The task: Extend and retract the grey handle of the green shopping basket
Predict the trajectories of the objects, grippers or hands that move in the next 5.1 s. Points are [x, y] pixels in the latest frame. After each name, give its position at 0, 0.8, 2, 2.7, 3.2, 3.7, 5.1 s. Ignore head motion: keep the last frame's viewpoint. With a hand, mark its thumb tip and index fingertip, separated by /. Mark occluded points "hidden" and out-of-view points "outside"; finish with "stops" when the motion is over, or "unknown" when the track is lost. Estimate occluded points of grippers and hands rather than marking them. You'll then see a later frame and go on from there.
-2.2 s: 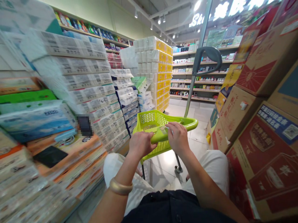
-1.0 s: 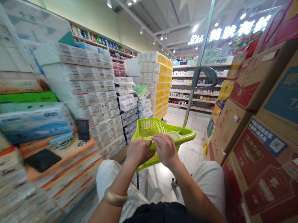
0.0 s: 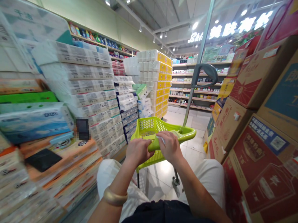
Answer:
small white wipe: [162, 139] [155, 143] [162, 139] [165, 138] [168, 136] [169, 137] [171, 138]
right hand: [160, 138]/[155, 136] [155, 142]/[150, 139] [163, 137]/[158, 136] [164, 136]/[159, 135] [169, 135]/[164, 133] [169, 137]/[164, 134] [170, 138]/[165, 135]

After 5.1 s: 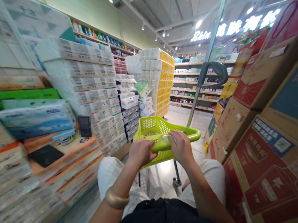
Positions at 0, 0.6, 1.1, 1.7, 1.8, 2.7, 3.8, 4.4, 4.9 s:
green shopping cart with grey handle: [159, 133] [159, 133] [159, 133] [158, 133] [158, 133] [157, 133] [150, 131] [148, 131] [147, 132]
small white wipe: [172, 138] [161, 145] [165, 144] [175, 138] [174, 138] [176, 137] [170, 136] [168, 136] [171, 137]
left hand: [155, 152]/[152, 149] [155, 152]/[151, 147] [155, 152]/[151, 148] [153, 153]/[150, 149] [153, 152]/[150, 148] [150, 152]/[147, 146] [166, 147]/[165, 131] [163, 148]/[161, 133] [161, 149]/[160, 134]
right hand: [171, 137]/[167, 134] [161, 143]/[156, 140] [163, 141]/[158, 139] [173, 137]/[169, 134] [172, 137]/[168, 135] [175, 137]/[171, 134] [172, 139]/[166, 135] stops

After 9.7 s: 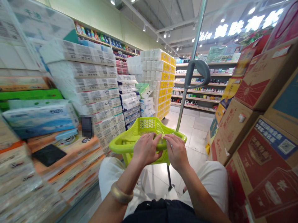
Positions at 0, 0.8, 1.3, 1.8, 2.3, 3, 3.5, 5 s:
small white wipe: [169, 141] [169, 140] [167, 139] [175, 141] [177, 141] [177, 143] [176, 143] [179, 144]
left hand: [161, 150]/[161, 136] [162, 151]/[162, 136] [164, 151]/[163, 136] [167, 154]/[167, 138] [171, 155]/[167, 138] [166, 151]/[164, 137] stops
right hand: [169, 141]/[163, 138] [172, 140]/[166, 137] [171, 140]/[164, 137] [175, 140]/[169, 136] [178, 141]/[172, 138] [178, 142]/[172, 138] [177, 143]/[172, 140] [180, 144]/[174, 141]

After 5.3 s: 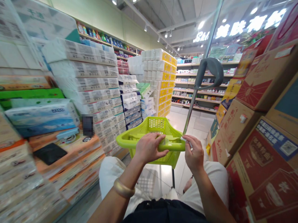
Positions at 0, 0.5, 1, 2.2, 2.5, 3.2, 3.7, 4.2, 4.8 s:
small white wipe: [185, 141] [182, 141] [182, 142] [184, 140] [180, 144] [184, 141] [184, 141] [183, 141] [181, 142]
right hand: [187, 142]/[182, 138] [185, 142]/[179, 138] [186, 144]/[180, 140] [188, 143]/[182, 139] [181, 145]/[175, 141] [188, 143]/[182, 139] [188, 142]/[182, 139] [187, 142]/[181, 139] [185, 143]/[179, 141]

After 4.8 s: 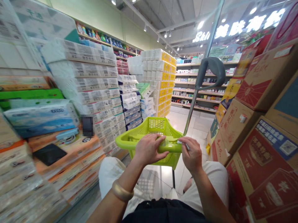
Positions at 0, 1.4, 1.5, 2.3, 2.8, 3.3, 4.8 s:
small white wipe: [181, 142] [179, 145] [179, 146] [174, 145] [171, 147] [169, 150] [171, 141]
left hand: [167, 153]/[166, 138] [157, 138]/[159, 128] [163, 145]/[165, 133] [172, 159]/[164, 154] [174, 157]/[167, 157] [167, 158]/[160, 157] [162, 149]/[156, 149]
right hand: [185, 143]/[179, 141] [182, 146]/[176, 143] [181, 147]/[175, 144] [179, 147]/[174, 144] [177, 150]/[172, 147] [172, 157]/[169, 152] [170, 142]/[167, 139]

